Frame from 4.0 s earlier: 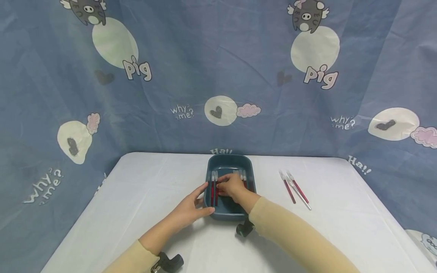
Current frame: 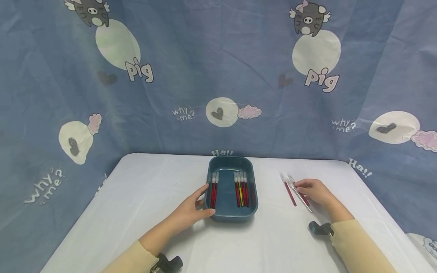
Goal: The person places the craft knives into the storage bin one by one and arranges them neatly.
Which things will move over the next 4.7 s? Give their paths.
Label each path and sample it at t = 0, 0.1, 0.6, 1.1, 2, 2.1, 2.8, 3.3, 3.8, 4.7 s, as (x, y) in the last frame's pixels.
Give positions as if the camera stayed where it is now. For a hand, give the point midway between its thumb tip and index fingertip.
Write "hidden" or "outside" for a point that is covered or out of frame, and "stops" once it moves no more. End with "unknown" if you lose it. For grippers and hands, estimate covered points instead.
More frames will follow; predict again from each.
red craft knife with clear cap: (300, 191) (300, 191) (301, 191) (301, 191) (302, 187) (301, 186) (286, 181) (270, 179) (255, 182) (234, 183)
right hand: (288, 188) (288, 187) (289, 187) (291, 186) (293, 182) (291, 181) (277, 176) (262, 174) (247, 177) (226, 178)

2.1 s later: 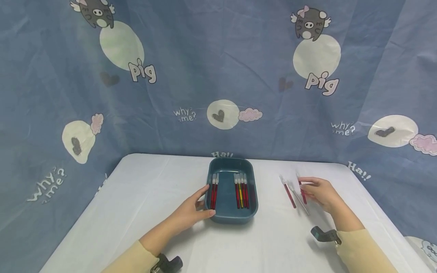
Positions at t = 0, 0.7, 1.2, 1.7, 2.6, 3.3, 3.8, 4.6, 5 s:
red craft knife with clear cap: (301, 187) (287, 182) (271, 179) (256, 182) (235, 183) (225, 185) (224, 186) (221, 189) (222, 190)
right hand: (291, 183) (277, 177) (262, 175) (248, 178) (227, 179) (217, 181) (216, 180) (214, 185) (215, 185)

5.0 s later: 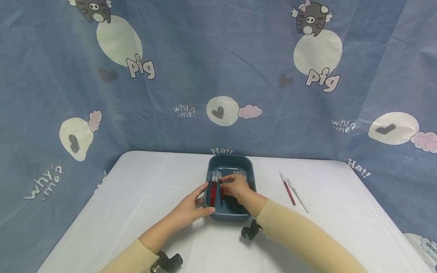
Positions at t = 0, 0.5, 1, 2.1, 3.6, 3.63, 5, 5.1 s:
right hand: (214, 182) (214, 182) (214, 183) (214, 181) (246, 182) (248, 182) (293, 187) (294, 188)

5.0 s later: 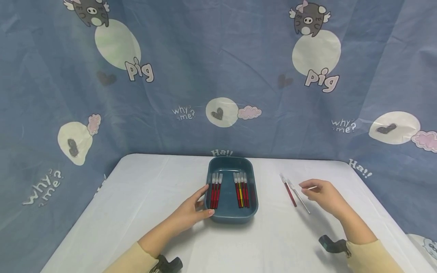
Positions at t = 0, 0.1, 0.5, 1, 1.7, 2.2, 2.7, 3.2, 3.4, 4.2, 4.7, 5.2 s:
silver craft knife with clear cap: (299, 197) (299, 197) (299, 197) (300, 197) (299, 197) (300, 197) (302, 191) (297, 186) (293, 186) (271, 182) (250, 181) (237, 181)
right hand: (293, 189) (294, 189) (294, 192) (291, 196) (289, 194) (290, 194) (293, 187) (288, 183) (284, 182) (262, 179) (243, 176) (229, 177)

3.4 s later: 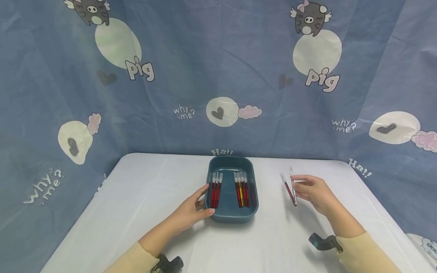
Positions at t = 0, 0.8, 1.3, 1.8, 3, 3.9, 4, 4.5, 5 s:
silver craft knife with clear cap: (293, 185) (271, 181) (250, 180) (237, 180) (226, 186) (225, 188) stops
right hand: (284, 182) (262, 179) (243, 176) (229, 176) (219, 182) (217, 185) stops

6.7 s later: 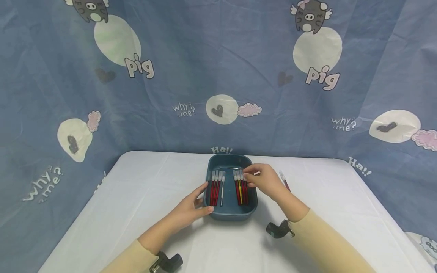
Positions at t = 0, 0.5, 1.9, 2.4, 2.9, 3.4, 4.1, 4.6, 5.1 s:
red craft knife with clear cap: (287, 187) (287, 187) (287, 187) (288, 188) (287, 188) (287, 188) (288, 189) (285, 187) (278, 184)
right hand: (236, 174) (253, 177) (277, 183) (277, 185) (277, 186) (278, 185) (278, 186) (275, 183) (268, 179)

